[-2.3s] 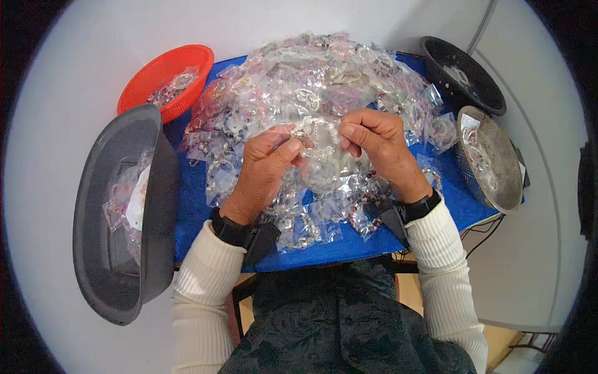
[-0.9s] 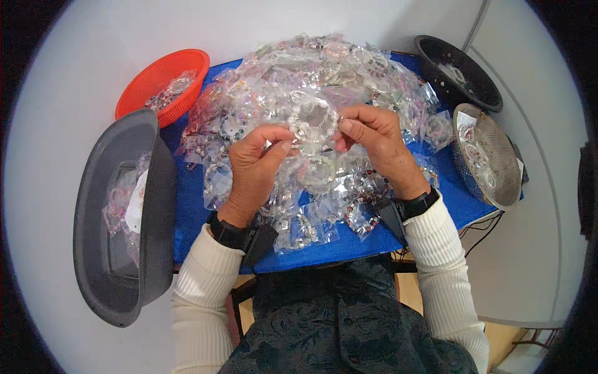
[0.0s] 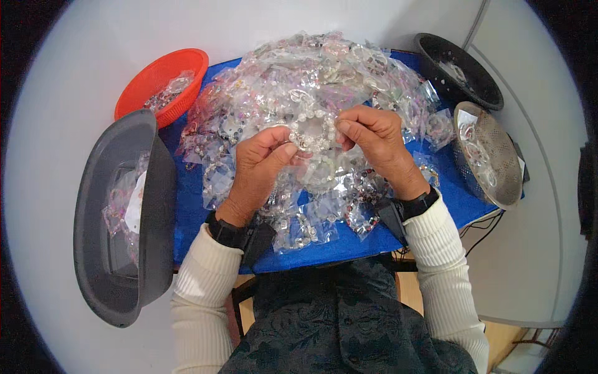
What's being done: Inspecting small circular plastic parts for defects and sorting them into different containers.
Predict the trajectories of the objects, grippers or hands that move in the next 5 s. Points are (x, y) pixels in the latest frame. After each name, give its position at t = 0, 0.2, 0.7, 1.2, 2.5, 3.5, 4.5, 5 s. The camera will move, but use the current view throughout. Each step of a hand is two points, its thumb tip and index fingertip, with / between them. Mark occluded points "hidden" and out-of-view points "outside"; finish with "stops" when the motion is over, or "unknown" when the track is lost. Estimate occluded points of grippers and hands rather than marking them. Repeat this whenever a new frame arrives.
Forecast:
bagged white bead bracelet: (313, 130) (313, 130) (324, 113) (325, 122) (318, 126) (308, 124) (327, 95) (324, 96)
left hand: (292, 148)/(298, 135) (292, 146)/(299, 135) (293, 145)/(302, 144) (293, 146)/(298, 150) (276, 134)/(277, 122) (277, 135)/(285, 129) (307, 119)/(314, 119) (304, 118)/(307, 109)
right hand: (343, 125)/(337, 128) (343, 124)/(336, 127) (355, 113)/(348, 116) (357, 114)/(351, 119) (355, 112)/(342, 109) (347, 118)/(335, 112) (358, 97)/(352, 106) (346, 107)/(343, 117)

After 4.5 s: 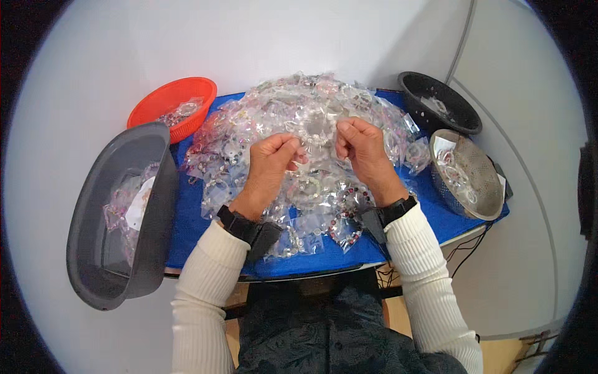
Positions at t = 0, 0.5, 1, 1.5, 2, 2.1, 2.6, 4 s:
bagged white bead bracelet: (316, 124) (313, 125) (300, 128) (311, 127) (313, 129) (310, 133) (309, 134) (316, 227)
left hand: (299, 145)/(304, 146) (296, 144)/(299, 138) (298, 147)/(304, 140) (300, 147)/(306, 151) (289, 137)/(297, 136) (287, 138)/(293, 136) (297, 147)/(300, 146) (297, 152)/(300, 144)
right hand: (341, 127)/(337, 135) (331, 135)/(328, 144) (313, 154)/(305, 142) (325, 144)/(321, 151) (329, 148)/(326, 156) (331, 150)/(329, 157) (340, 133)/(331, 132) (312, 171)/(307, 165)

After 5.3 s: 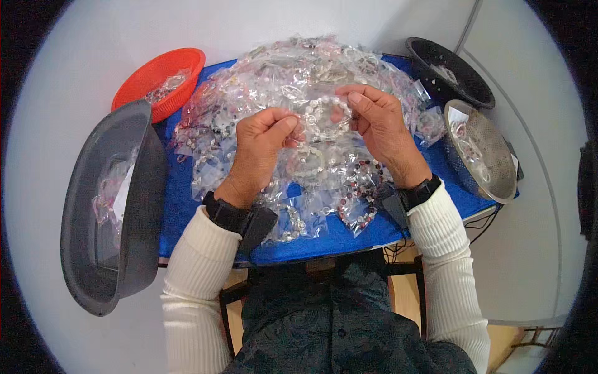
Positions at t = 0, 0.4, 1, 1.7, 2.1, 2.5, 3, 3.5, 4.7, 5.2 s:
bagged white bead bracelet: (327, 118) (327, 121) (338, 121) (320, 101) (326, 97) (331, 93) (327, 117) (327, 114) (446, 74) (446, 74)
left hand: (293, 120)/(301, 119) (292, 119)/(300, 120) (306, 128)/(313, 133) (294, 115)/(301, 117) (302, 121)/(310, 124) (300, 126)/(309, 128) (290, 117)/(295, 104) (289, 119)/(289, 99) (283, 122)/(283, 111) (297, 132)/(298, 120)
right hand: (348, 101)/(338, 96) (352, 103)/(351, 109) (362, 102)/(362, 113) (351, 112)/(350, 124) (362, 96)/(360, 106) (368, 96)/(363, 100) (365, 94)/(355, 93) (360, 105)/(355, 111) (414, 74)/(406, 71) (361, 110)/(355, 115)

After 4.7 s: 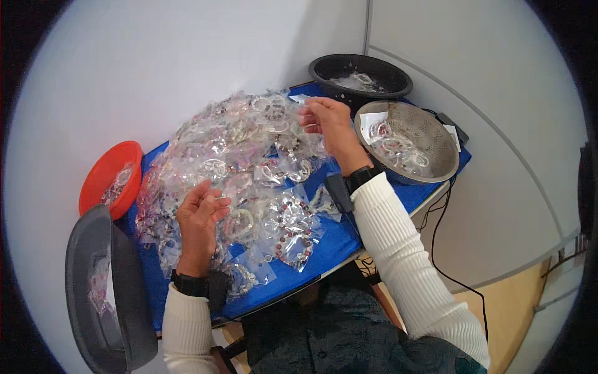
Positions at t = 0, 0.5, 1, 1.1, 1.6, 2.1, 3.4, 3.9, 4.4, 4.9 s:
bagged pink and pale green bead bracelet: (237, 224) (237, 224) (238, 219) (238, 214) (229, 195) (230, 193) (225, 193) (229, 192) stops
left hand: (209, 195)/(209, 183) (222, 200)/(222, 188) (238, 225)/(234, 220) (234, 216)/(232, 213) (217, 194)/(225, 189) (224, 198)/(231, 196) (209, 190)/(219, 186) (216, 193)/(226, 190) (215, 194)/(224, 192) (211, 195)/(221, 194)
right hand: (312, 100)/(306, 101) (268, 160)/(267, 165) (261, 178)/(258, 175) (260, 179)/(257, 176) (250, 195)/(256, 199) (249, 188)/(254, 195) (249, 187)/(256, 195) (249, 177)/(252, 185) stops

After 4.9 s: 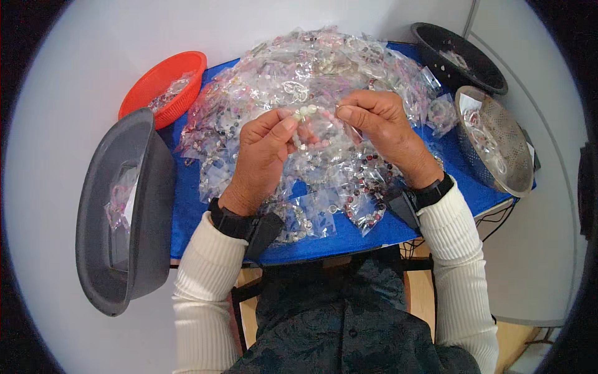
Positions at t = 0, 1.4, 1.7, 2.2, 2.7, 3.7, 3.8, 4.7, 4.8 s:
bagged pink and pale green bead bracelet: (315, 127) (315, 120) (320, 107) (315, 109) (306, 108) (315, 105) (315, 105) (313, 109) (318, 106)
left hand: (290, 119)/(303, 122) (289, 114)/(303, 115) (277, 106)/(300, 112) (289, 117)/(292, 98) (286, 117)/(283, 97) (294, 121)/(302, 126) stops
right hand: (342, 112)/(341, 124) (337, 121)/(347, 138) (346, 109)/(347, 125) (352, 101)/(338, 91) (350, 105)/(335, 116) (349, 103)/(339, 111) (349, 103)/(339, 111) (353, 101)/(356, 120) (354, 102)/(358, 122)

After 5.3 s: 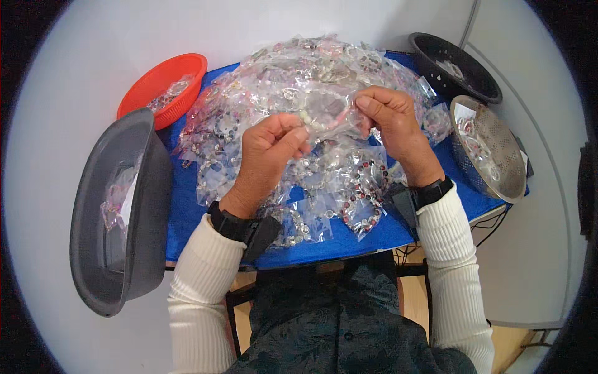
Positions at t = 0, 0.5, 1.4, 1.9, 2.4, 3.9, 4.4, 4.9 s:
bagged pink and pale green bead bracelet: (324, 108) (318, 112) (318, 126) (321, 130) (316, 136) (327, 138) (316, 125) (319, 124)
left hand: (300, 129)/(305, 135) (292, 126)/(298, 126) (285, 124)/(290, 116) (290, 125)/(292, 115) (290, 129)/(295, 133) (300, 131)/(303, 141) (288, 124)/(294, 131) (289, 126)/(298, 131)
right hand: (360, 101)/(352, 109) (353, 109)/(347, 119) (356, 105)/(341, 103) (349, 113)/(342, 116) (349, 122)/(349, 131) (349, 112)/(346, 125) stops

